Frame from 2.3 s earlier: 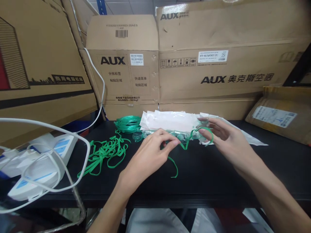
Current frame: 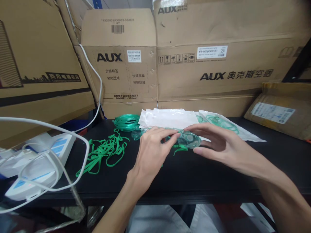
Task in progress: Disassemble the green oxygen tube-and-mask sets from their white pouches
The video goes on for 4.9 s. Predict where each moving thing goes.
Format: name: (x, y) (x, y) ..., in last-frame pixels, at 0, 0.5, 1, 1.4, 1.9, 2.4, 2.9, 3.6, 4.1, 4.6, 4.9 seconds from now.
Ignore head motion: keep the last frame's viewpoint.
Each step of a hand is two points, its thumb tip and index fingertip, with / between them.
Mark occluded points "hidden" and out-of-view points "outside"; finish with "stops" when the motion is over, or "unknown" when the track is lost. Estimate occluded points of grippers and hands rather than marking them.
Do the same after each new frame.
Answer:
clear oxygen mask with green strap: (188, 140) (188, 143) (188, 144) (184, 142) (177, 140) (177, 140) (176, 138) (185, 132) (201, 125) (210, 155) (201, 159)
left hand: (178, 136)/(180, 134) (181, 138)/(184, 133) (186, 138)/(188, 131) (183, 141)/(185, 135) (179, 138)/(180, 133) (179, 139)/(180, 134) (176, 130)/(173, 131) (179, 129)/(181, 130) (174, 137)/(177, 136) (158, 133)/(161, 134) (158, 136)/(152, 142)
right hand: (194, 147)/(188, 132) (189, 135)/(184, 131) (189, 136)/(188, 137) (189, 136)/(187, 139) (203, 127)/(202, 129) (210, 124)/(208, 124) (185, 135)/(186, 131) (182, 138)/(182, 127) (195, 131)/(195, 119) (208, 162)/(199, 146) (202, 166)/(195, 150)

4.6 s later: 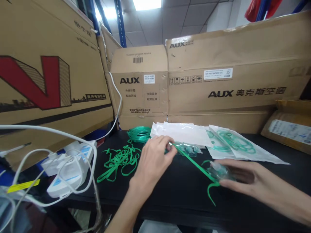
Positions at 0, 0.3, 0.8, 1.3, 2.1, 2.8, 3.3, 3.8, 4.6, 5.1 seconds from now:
clear oxygen mask with green strap: (221, 172) (213, 176) (217, 175) (216, 174) (216, 175) (255, 176) (251, 171) (251, 171) (251, 171) (243, 163)
coiled green oxygen tube: (139, 132) (139, 132) (139, 132) (141, 133) (137, 104) (201, 142) (201, 182) (199, 184) (195, 182) (194, 183)
left hand: (169, 147)/(173, 147) (170, 149)/(164, 154) (148, 131)/(144, 130) (147, 132)/(145, 131) (138, 94)/(136, 93) (183, 135)/(187, 132) (185, 179)/(190, 181) (188, 158)/(185, 161) (177, 176)/(183, 177) (183, 184)/(183, 187)
right hand: (219, 180)/(210, 163) (214, 184)/(206, 166) (211, 182)/(203, 164) (211, 182)/(203, 165) (211, 183)/(203, 165) (249, 182)/(239, 163) (251, 169)/(240, 155) (202, 169)/(203, 175) (199, 169)/(202, 176) unknown

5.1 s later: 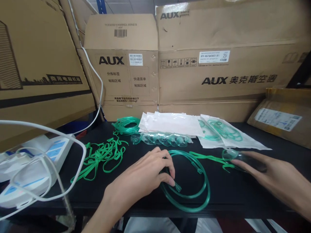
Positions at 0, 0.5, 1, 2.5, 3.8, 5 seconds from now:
clear oxygen mask with green strap: (243, 157) (235, 149) (208, 164) (205, 157) (205, 162) (201, 158)
coiled green oxygen tube: (185, 180) (184, 175) (185, 172) (184, 171) (181, 169) (183, 170)
left hand: (172, 178)/(172, 182) (178, 163)/(184, 166) (178, 160)/(183, 163) (184, 155)/(189, 155) (184, 150)/(186, 150) (180, 149)/(185, 154)

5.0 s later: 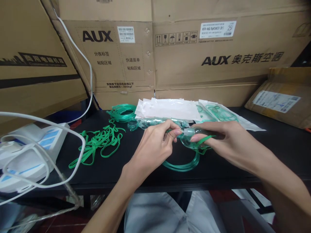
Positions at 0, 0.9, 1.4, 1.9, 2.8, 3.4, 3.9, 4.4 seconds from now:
coiled green oxygen tube: (179, 151) (178, 152) (177, 152) (177, 152) (174, 153) stops
left hand: (175, 132)/(180, 136) (180, 132)/(178, 142) (176, 130)/(180, 139) (177, 127)/(180, 133) (177, 130)/(180, 131) (180, 132)/(181, 132) (181, 131)/(184, 134) (176, 130)/(181, 136)
right hand: (194, 137)/(189, 138) (190, 145)/(187, 126) (187, 145)/(185, 130) (189, 137)/(186, 126) (187, 135)/(195, 144) (189, 135)/(195, 142) (192, 136)/(198, 140) (190, 136)/(188, 130)

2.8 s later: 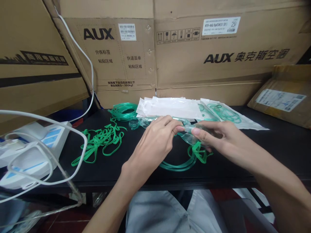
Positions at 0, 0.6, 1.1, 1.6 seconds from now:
right hand: (189, 134)/(197, 143) (191, 134)/(198, 141) (195, 135)/(200, 139) (193, 135)/(190, 129)

